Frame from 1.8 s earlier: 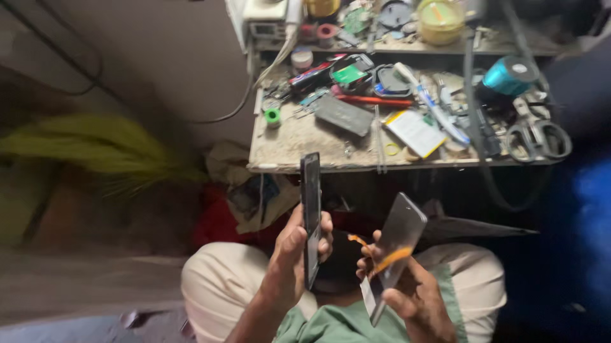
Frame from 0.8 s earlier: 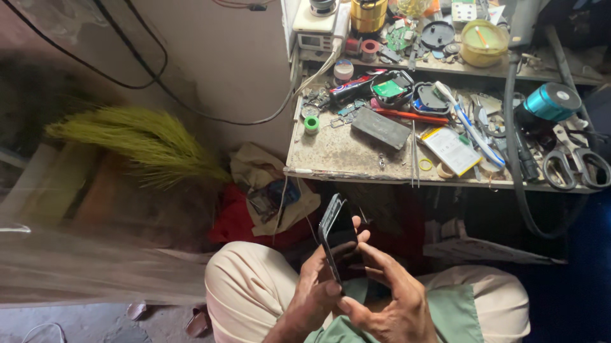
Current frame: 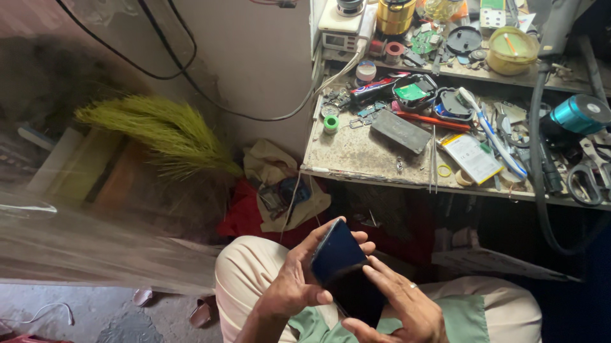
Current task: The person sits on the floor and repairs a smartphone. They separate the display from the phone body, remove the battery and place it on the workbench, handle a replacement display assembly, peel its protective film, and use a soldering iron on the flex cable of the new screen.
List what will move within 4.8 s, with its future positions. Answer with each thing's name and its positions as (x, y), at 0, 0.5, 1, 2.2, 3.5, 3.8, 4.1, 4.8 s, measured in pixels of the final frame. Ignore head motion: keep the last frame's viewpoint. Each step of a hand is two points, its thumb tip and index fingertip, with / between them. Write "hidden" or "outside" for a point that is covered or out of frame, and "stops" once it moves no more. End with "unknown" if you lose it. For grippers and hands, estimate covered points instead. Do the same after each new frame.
smartphone body: (346, 272) (337, 271) (340, 259) (339, 251) (350, 267) stops
black display panel with orange flex cable: (349, 272) (340, 271) (341, 258) hidden hidden hidden hidden hidden
left hand: (326, 298)/(343, 219) (303, 271)/(328, 207) (292, 235)/(308, 220) (355, 270)/(344, 234) (336, 272)/(338, 255) (340, 268)/(338, 254) stops
right hand: (348, 322)/(371, 267) (367, 307)/(381, 260) (385, 288)/(377, 279) (364, 291)/(362, 283) (368, 269)/(366, 261) (371, 265)/(368, 261) stops

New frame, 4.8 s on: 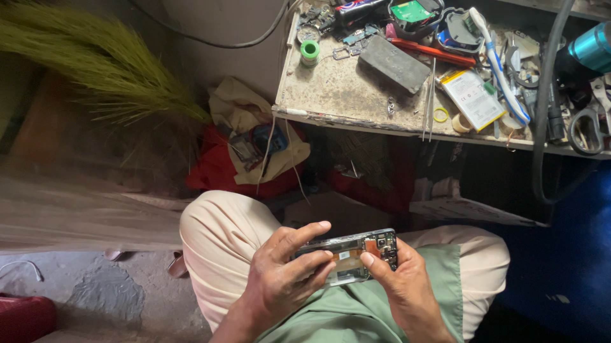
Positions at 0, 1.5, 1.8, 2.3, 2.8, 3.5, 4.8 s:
smartphone body: (344, 258) (342, 291) (338, 291) (333, 287) (333, 293) (339, 284) (331, 288)
left hand: (332, 266)/(325, 252) (342, 299)/(337, 268) (330, 297)/(336, 269) (334, 286)/(325, 270) (342, 290)/(336, 289) (330, 289)/(335, 279) (342, 275)/(330, 282)
right hand: (366, 258)/(365, 249) (370, 276)/(365, 268) (365, 274)/(360, 266) (360, 272)/(357, 265) (360, 275)/(355, 267) (366, 263)/(363, 258) (358, 267)/(354, 263)

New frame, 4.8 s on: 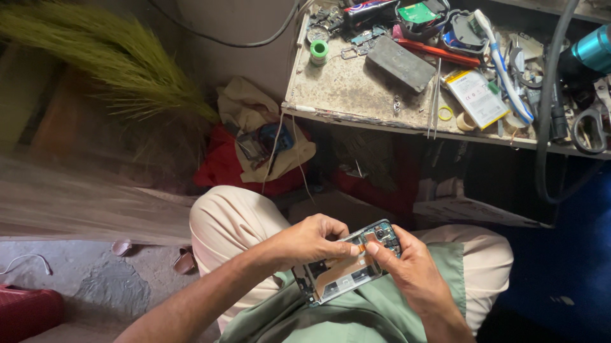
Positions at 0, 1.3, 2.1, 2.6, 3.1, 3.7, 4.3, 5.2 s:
smartphone body: (346, 263) (333, 263) (284, 268) (301, 239) (318, 216) (319, 223) (319, 223) (335, 244)
white phone battery with yellow edges: (477, 99) (477, 99) (481, 91) (452, 180) (378, 265) (328, 239) (325, 238) (337, 259)
left hand: (357, 251)/(345, 258) (333, 253)/(332, 254) (275, 257)/(279, 257) (293, 222)/(298, 219) (309, 202)/(313, 201) (303, 214)/(312, 214) (313, 225)/(318, 216) (325, 242)/(331, 234)
right hand: (371, 244)/(367, 242) (436, 195)/(448, 170) (485, 104)/(496, 88) (481, 177)/(470, 171) (388, 252)/(346, 237) (333, 236)/(345, 211) (328, 234)/(340, 210) (352, 224)/(349, 223)

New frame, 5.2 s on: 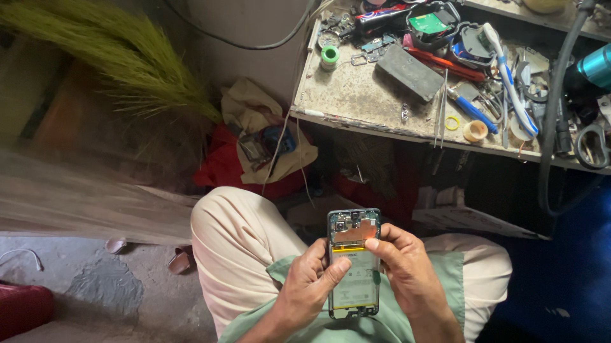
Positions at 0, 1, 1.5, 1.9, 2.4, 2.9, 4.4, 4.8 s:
smartphone body: (354, 263) (346, 260) (349, 281) (344, 276) stops
left hand: (346, 261)/(350, 253) (333, 270)/(345, 231) (358, 293)/(354, 244) (361, 291)/(349, 235) (365, 294)/(349, 233) (369, 299)/(336, 220) (370, 301)/(345, 226) (369, 301)/(344, 225)
right hand: (372, 243)/(369, 241) (371, 283)/(360, 280) (367, 280)/(358, 262) (360, 274)/(352, 253) (361, 272)/(356, 252) (365, 277)/(357, 255) stops

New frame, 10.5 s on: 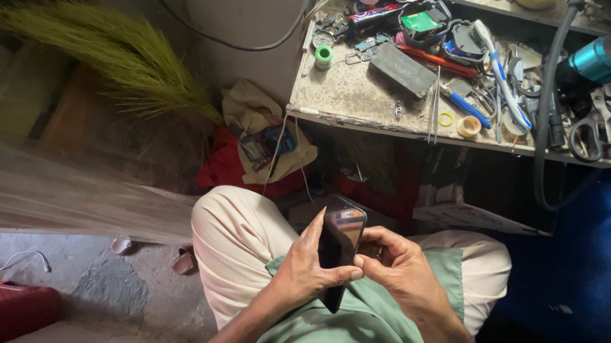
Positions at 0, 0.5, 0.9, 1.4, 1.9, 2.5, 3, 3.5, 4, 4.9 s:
left hand: (360, 275)/(331, 204) (363, 273)/(333, 203) (363, 288)/(335, 206) (368, 287)/(341, 207) (366, 284)/(339, 205) (366, 284)/(335, 205) (366, 284)/(335, 205) (370, 281)/(341, 200) stops

